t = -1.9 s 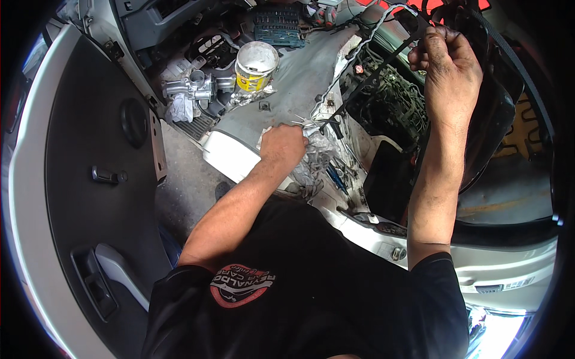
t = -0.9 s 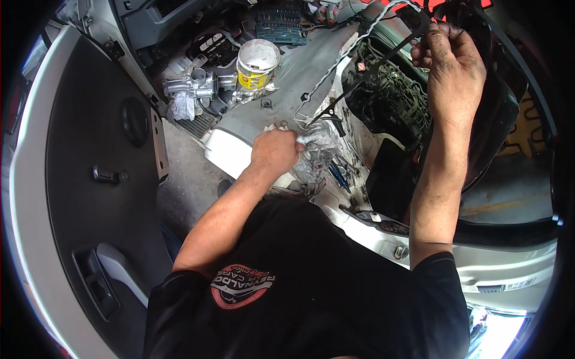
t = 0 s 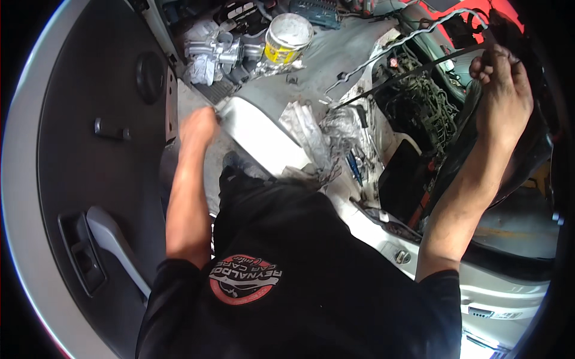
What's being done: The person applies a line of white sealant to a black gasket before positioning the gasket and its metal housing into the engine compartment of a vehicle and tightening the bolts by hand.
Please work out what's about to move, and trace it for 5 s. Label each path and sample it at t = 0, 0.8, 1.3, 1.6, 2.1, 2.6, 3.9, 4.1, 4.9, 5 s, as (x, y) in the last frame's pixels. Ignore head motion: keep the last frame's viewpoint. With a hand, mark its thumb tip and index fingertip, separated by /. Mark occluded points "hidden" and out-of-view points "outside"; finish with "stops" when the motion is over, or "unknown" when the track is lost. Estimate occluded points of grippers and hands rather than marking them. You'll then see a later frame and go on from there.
black gasket: (409, 74) (413, 74) (416, 76) (414, 75) (415, 75) (416, 74) (422, 75) (424, 76) (428, 76) (429, 76)
sealant tube: (218, 115) (309, 124) (315, 122) (316, 122) (319, 119) (322, 118) (327, 112) (328, 111) (335, 108) (336, 107)
left hand: (225, 108)/(225, 109) (309, 132)/(299, 128) (313, 130)/(302, 126) (316, 130)/(304, 126) (318, 128)/(307, 124) (321, 126)/(310, 123) (326, 122)/(314, 119) (327, 122)/(314, 118) (335, 117)/(319, 114) (336, 117)/(320, 113)
right hand: (499, 45)/(493, 45) (497, 53)/(492, 53) (497, 53)/(491, 52) (496, 52)/(491, 52) (497, 52)/(490, 52) (497, 51)/(491, 51) (505, 47)/(497, 57) stops

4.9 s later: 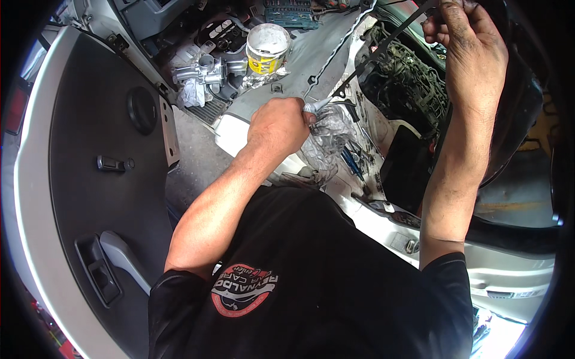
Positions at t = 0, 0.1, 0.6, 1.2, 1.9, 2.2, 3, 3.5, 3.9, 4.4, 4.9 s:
black gasket: (377, 52) (378, 51) (382, 49) (383, 47) (387, 45) (387, 44) (393, 41) stops
sealant tube: (310, 108) (310, 107) (313, 102) (316, 98) (322, 91) (324, 88) (332, 79) (339, 71) (344, 68) (348, 62) (355, 53)
left hand: (311, 117)/(296, 117) (311, 117)/(296, 116) (314, 113)/(297, 113) (315, 108)/(300, 108) (320, 103)/(305, 103) (322, 100)/(306, 99) (330, 92)/(311, 89) (338, 85)/(316, 81) (343, 81)/(320, 76) (346, 78)/(322, 72) (350, 71)/(326, 68)
right hand: outside/(446, 7) outside/(447, 8) outside/(445, 3) outside/(445, 3) (452, 2)/(447, 5) (452, 1)/(447, 7) outside/(445, 8) (447, 6)/(445, 8) (438, 0)/(432, 4) stops

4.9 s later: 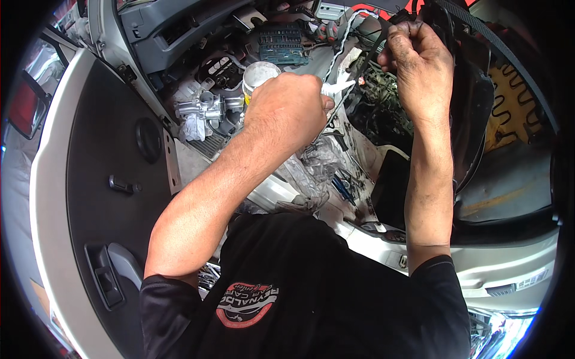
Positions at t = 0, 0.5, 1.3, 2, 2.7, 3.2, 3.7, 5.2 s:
black gasket: (358, 74) (358, 71) (357, 72) (352, 75) (353, 75) (351, 78) (348, 84) (358, 68)
sealant tube: (329, 89) (331, 81) (335, 68) (332, 72) (335, 73) (334, 67) (332, 81) (342, 23)
left hand: (325, 105)/(306, 104) (327, 96)/(306, 96) (335, 84)/(308, 81) (329, 89)/(306, 87) (328, 86)/(307, 85) (325, 83)/(303, 80) (323, 97)/(302, 91) (333, 40)/(305, 35)
right hand: (391, 29)/(388, 34) (387, 31)/(388, 37) (388, 30)/(387, 36) (388, 28)/(387, 35) (388, 30)/(387, 36) (386, 32)/(388, 38) (385, 33)/(385, 37) (381, 37)/(386, 43)

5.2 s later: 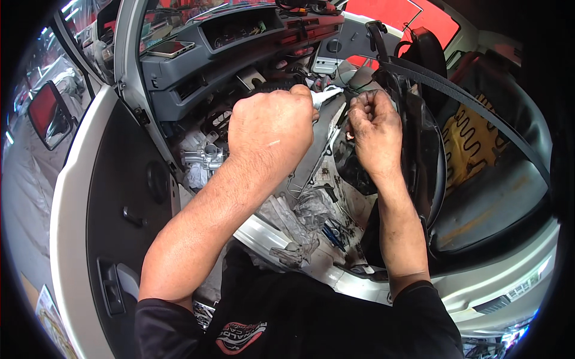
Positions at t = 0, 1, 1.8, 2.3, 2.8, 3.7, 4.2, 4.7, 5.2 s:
black gasket: (334, 133) (331, 135) (333, 133) (338, 124) (338, 123) (336, 139) (364, 155) (354, 159) (348, 168)
sealant tube: (319, 98) (325, 97) (331, 106) (333, 112) (329, 121) (259, 177) (301, 184) stops
left hand: (312, 113)/(292, 110) (307, 113)/(294, 108) (304, 120)/(300, 115) (314, 127)/(301, 122) (314, 138)/(300, 132) (258, 182)/(257, 177) (301, 193)/(305, 174) (322, 176)/(331, 136) (322, 178)/(336, 150)
right hand: (353, 104)/(357, 108) (351, 103)/(355, 106) (352, 99)/(355, 104) (355, 96)/(357, 103) (356, 95)/(357, 102) (375, 124)/(378, 129) (394, 164)/(396, 171) (386, 172)/(388, 176) (388, 189)/(389, 191)

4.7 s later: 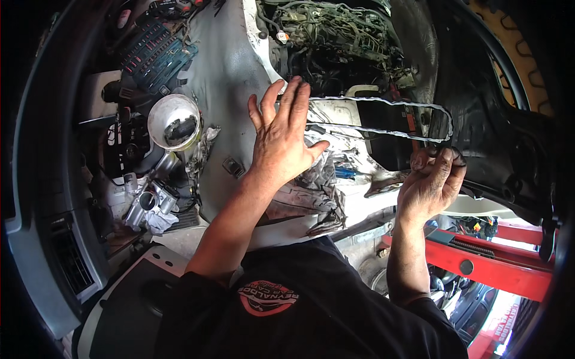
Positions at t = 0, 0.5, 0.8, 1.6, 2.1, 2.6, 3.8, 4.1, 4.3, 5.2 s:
black gasket: (373, 118) (373, 140) (344, 144) (293, 116) (290, 105) (295, 94) (302, 75) (316, 62) (323, 56) hidden
left hand: (317, 144)/(303, 85) (325, 153)/(327, 106) (306, 159)/(304, 130) (272, 129)/(274, 106) (274, 114)/(276, 94) (281, 96)/(286, 80) (290, 73)/(301, 61) (284, 68)/(290, 55) (262, 56)/(262, 44) (332, 78)/(333, 76)
right hand: (445, 153)/(445, 152) (451, 175)/(448, 172) (425, 167)/(422, 165) (354, 138)/(375, 108) (306, 122)/(303, 90) (309, 108)/(308, 79) (338, 73)/(335, 71) (364, 55)/(361, 51) (372, 56)/(367, 52) (396, 46)/(397, 42)

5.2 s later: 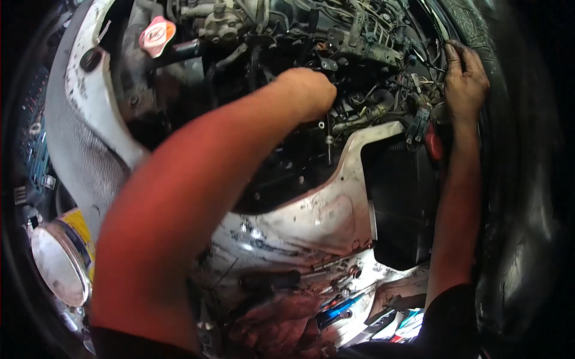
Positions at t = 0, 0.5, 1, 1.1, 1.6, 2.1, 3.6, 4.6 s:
black gasket: hidden hidden hidden hidden hidden (308, 66) (324, 79) (313, 79)
left hand: (309, 105)/(310, 99) (344, 87)/(324, 88) (331, 80)/(330, 75) (343, 99)/(349, 88) (315, 133)/(331, 126) (327, 151)/(327, 132) (325, 151)/(325, 138) (323, 152)/(324, 136)
right hand: (449, 45)/(449, 38) (455, 37)/(454, 31) (452, 33)/(451, 25) (452, 32)/(451, 23) (405, 40)/(402, 29) (407, 80)/(397, 63) (386, 81)/(383, 69) (367, 81)/(367, 81)

